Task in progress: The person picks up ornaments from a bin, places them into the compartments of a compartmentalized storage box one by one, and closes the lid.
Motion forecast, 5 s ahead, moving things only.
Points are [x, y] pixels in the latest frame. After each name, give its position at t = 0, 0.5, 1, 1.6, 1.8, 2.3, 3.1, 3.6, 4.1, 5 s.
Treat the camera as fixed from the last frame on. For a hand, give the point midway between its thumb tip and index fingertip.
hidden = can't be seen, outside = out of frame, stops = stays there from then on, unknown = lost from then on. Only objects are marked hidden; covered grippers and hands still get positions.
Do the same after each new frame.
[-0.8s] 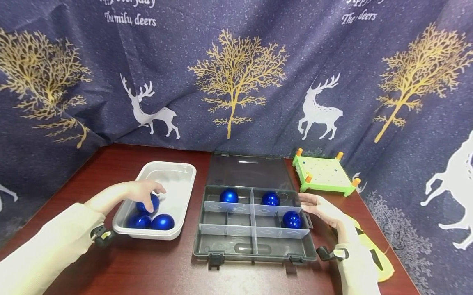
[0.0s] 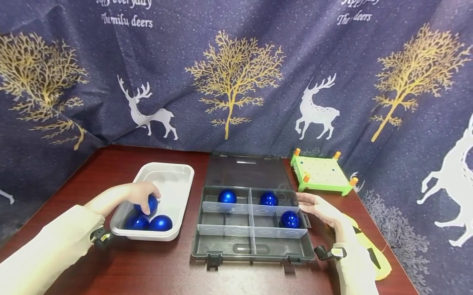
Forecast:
glittery blue ball ornament: [146, 205] [149, 202] [156, 191] [177, 173] [186, 171] [220, 174] [257, 193] [266, 205] [265, 213] [266, 216]
left hand: [150, 207] [153, 204] [162, 192] [181, 173] [191, 169] [224, 172] [261, 192] [271, 206] [272, 214] [273, 219]

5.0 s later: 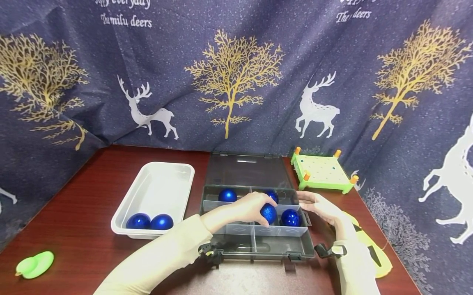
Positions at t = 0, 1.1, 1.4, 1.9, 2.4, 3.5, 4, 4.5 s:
left hand: [273, 217] [272, 219] [272, 218] [261, 212] [228, 197] [176, 202] [172, 211] [168, 218]

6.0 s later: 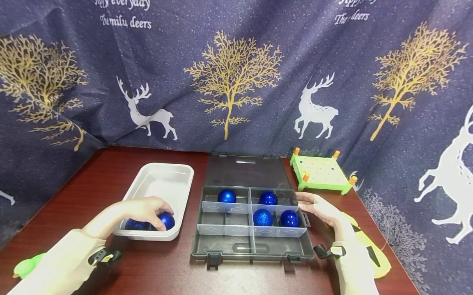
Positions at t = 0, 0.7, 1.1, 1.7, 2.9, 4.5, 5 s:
matte blue ball ornament: [164, 221] [164, 205] [173, 190] [194, 176] [234, 210] [237, 216] [237, 216]
left hand: [167, 225] [168, 206] [175, 189] [195, 175] [239, 211] [243, 217] [243, 217]

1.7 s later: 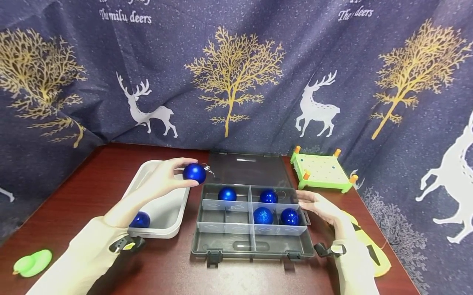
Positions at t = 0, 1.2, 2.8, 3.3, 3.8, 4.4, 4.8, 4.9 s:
matte blue ball ornament: [194, 174] [234, 209] [238, 214] stops
left hand: [195, 173] [239, 210] [243, 216] [243, 216] [234, 211] [201, 201] [164, 200] [162, 200]

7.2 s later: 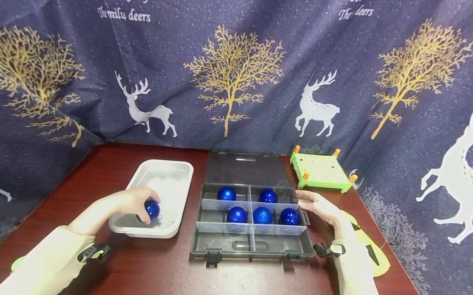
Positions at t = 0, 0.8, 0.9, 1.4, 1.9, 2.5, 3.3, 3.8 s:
shiny blue ball ornament: [149, 210] [166, 190] [170, 188] [192, 191] [205, 204] [208, 209] stops
left hand: [151, 215] [171, 191] [174, 189] [196, 192] [210, 204] [212, 210] stops

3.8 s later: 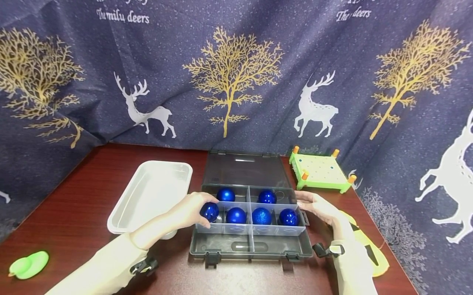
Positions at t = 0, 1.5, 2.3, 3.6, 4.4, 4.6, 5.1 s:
left hand: [213, 214] [209, 178] [209, 140] [205, 153] [209, 160] stops

